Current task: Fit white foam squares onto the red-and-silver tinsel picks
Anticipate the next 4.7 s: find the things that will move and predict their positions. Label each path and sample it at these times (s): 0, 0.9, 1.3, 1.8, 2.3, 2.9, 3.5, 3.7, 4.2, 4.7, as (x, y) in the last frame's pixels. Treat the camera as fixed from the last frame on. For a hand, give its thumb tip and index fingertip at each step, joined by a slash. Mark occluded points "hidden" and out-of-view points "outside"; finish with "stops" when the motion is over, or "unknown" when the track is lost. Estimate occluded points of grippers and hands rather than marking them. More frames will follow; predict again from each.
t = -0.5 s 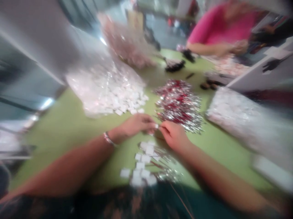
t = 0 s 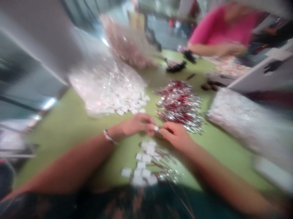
white foam square: (156, 128) (151, 133) (151, 133) (151, 133) (151, 133) (151, 133) hidden hidden hidden hidden
red-and-silver tinsel pick: (163, 131) (163, 141) (163, 141) hidden hidden hidden hidden hidden hidden hidden
white foam square: hidden hidden hidden (152, 119) (153, 119) (154, 122) (157, 123) (157, 124) (153, 132) (152, 132)
red-and-silver tinsel pick: hidden (162, 118) (165, 118) (160, 126) (162, 127) (164, 130) (164, 131) (162, 130) (160, 137) (162, 140)
left hand: (157, 128)/(155, 129) (144, 113)/(143, 114) (148, 114)/(150, 110) (154, 114)/(152, 117) (153, 114)/(153, 118) (155, 123)/(156, 121) (159, 125)/(159, 123) (159, 126)/(159, 125) (151, 116)/(148, 115) (145, 118)/(148, 116)
right hand: (159, 130)/(164, 137) (165, 120)/(165, 122) (169, 118)/(168, 121) (161, 128)/(160, 133) (162, 127)/(162, 134) (163, 130)/(168, 136) (162, 127)/(165, 135) (159, 132)/(164, 139) (158, 138)/(162, 144) (168, 123)/(168, 124)

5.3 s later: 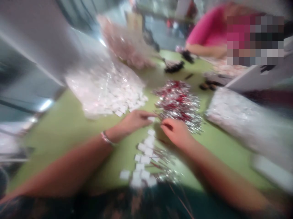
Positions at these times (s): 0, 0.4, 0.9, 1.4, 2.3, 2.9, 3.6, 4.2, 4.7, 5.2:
white foam square: (152, 119) (153, 122) (154, 127) (152, 134) (149, 132) (149, 132) (149, 132) (149, 132) hidden hidden
red-and-silver tinsel pick: (162, 123) (162, 124) (161, 129) (160, 138) (161, 140) hidden hidden hidden hidden hidden
white foam square: hidden hidden hidden hidden hidden (154, 120) (156, 121) (157, 123) (148, 140) (150, 139)
red-and-silver tinsel pick: hidden hidden hidden hidden (161, 127) (169, 140) (171, 137) (163, 127) (155, 146) hidden
left hand: (153, 122)/(156, 117) (153, 126)/(158, 121) (156, 131)/(155, 127) (135, 108)/(130, 111) (151, 116)/(152, 116) (155, 118)/(156, 118) (155, 121)/(155, 118) (156, 122)/(155, 121) (140, 111)/(141, 113) (143, 115)/(147, 114)
right hand: (162, 126)/(161, 128) (164, 124)/(162, 128) (162, 129)/(162, 133) (159, 132)/(158, 136) (161, 127)/(163, 133) (157, 129)/(162, 135) (159, 128)/(164, 134) (161, 127)/(164, 134) (157, 148)/(156, 149) (165, 124)/(166, 125)

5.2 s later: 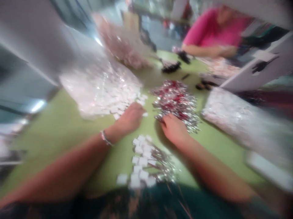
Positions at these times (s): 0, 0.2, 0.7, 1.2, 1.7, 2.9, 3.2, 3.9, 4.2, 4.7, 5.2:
white foam square: (145, 114) (146, 115) (150, 116) (151, 118) (153, 120) (148, 132) (148, 132) (148, 132) (148, 132) hidden hidden
red-and-silver tinsel pick: (162, 120) (162, 124) (161, 125) (162, 134) (168, 134) (158, 143) (158, 143) hidden hidden hidden hidden
white foam square: hidden hidden hidden hidden hidden hidden (147, 110) (153, 121) (152, 120) (154, 125) (153, 128)
red-and-silver tinsel pick: hidden hidden hidden hidden hidden (166, 125) (166, 125) (161, 126) (161, 125) (160, 127) (158, 128)
left hand: (140, 115)/(145, 114) (141, 116)/(147, 113) (150, 121)/(154, 114) (153, 116)/(155, 114) (152, 121)/(154, 117) (136, 108)/(138, 109) (147, 112)/(149, 103) (151, 118)/(153, 117) (152, 118)/(153, 119) (155, 124)/(153, 125) (153, 128)/(152, 130)
right hand: (162, 123)/(163, 124) (164, 125)/(164, 127) (162, 127)/(161, 129) (156, 131)/(157, 138) (159, 127)/(162, 133) (168, 127)/(169, 129) (168, 126)/(167, 129) (162, 128)/(163, 134) (163, 128)/(163, 132) (163, 127)/(163, 132) (159, 130)/(160, 135)

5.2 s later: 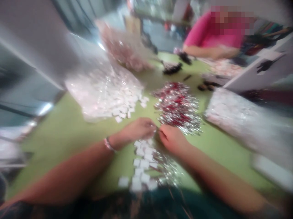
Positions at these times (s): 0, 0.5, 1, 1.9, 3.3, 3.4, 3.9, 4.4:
white foam square: (155, 130) (147, 137) (149, 133) (149, 133) hidden hidden hidden hidden
red-and-silver tinsel pick: (159, 130) (154, 143) (158, 144) hidden hidden hidden hidden hidden
white foam square: hidden hidden (146, 118) (155, 122) (146, 133) stops
red-and-silver tinsel pick: hidden hidden (162, 128) (167, 129) (157, 145) (157, 145) (157, 145) hidden
white foam square: hidden hidden (150, 97) (150, 97) hidden hidden (142, 106) (145, 111)
left hand: (154, 130)/(154, 132) (145, 114)/(147, 106) (147, 119)/(149, 115) (154, 121)/(156, 120) (149, 103)/(153, 101) (148, 105)/(152, 107) (140, 109)/(143, 107) (144, 117)/(147, 115)
right hand: (161, 132)/(162, 137) (152, 141)/(154, 146) (169, 129)/(169, 132) (165, 128)/(162, 130) (164, 134)/(163, 140) (167, 129)/(167, 132) (170, 125)/(170, 127) (165, 128)/(163, 130)

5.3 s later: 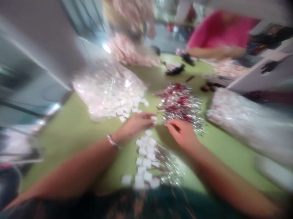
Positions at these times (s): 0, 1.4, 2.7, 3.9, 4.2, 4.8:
white foam square: (153, 119) hidden (158, 126) (150, 134) stops
red-and-silver tinsel pick: (167, 124) (167, 129) (165, 131) hidden hidden hidden
white foam square: hidden hidden hidden (153, 119) (155, 120) (159, 120)
right hand: (169, 125)/(166, 127) (168, 131)/(169, 137) (161, 131)/(164, 138) (169, 126)/(169, 129) (169, 127)/(168, 129) (166, 127)/(168, 133)

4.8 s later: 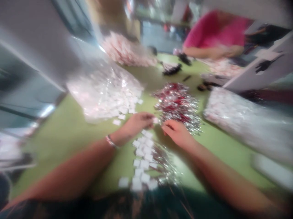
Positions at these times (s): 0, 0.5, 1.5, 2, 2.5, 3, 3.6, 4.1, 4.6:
white foam square: (156, 120) (156, 123) (147, 135) (147, 135) (147, 135) (147, 135) hidden hidden hidden
red-and-silver tinsel pick: (164, 125) (165, 128) (156, 142) hidden hidden hidden hidden hidden hidden
white foam square: hidden hidden hidden hidden (148, 116) (152, 118) (156, 122) (157, 127) (147, 133)
red-and-silver tinsel pick: hidden hidden hidden (166, 122) (169, 129) (165, 128) (164, 130) (164, 130) (157, 140)
left hand: (154, 121)/(156, 120) (155, 122)/(156, 122) (143, 112)/(144, 110) (143, 109)/(146, 109) (147, 117)/(152, 116) (150, 115)/(153, 114) (156, 123)/(157, 121) (158, 127)/(159, 127) (139, 114)/(134, 113)
right hand: (163, 127)/(165, 133) (165, 128)/(164, 132) (158, 135)/(159, 141) (167, 124)/(167, 127) (166, 125)/(164, 127) (163, 128)/(163, 132) (164, 131)/(164, 137) (162, 132)/(164, 137) (158, 137)/(159, 144)

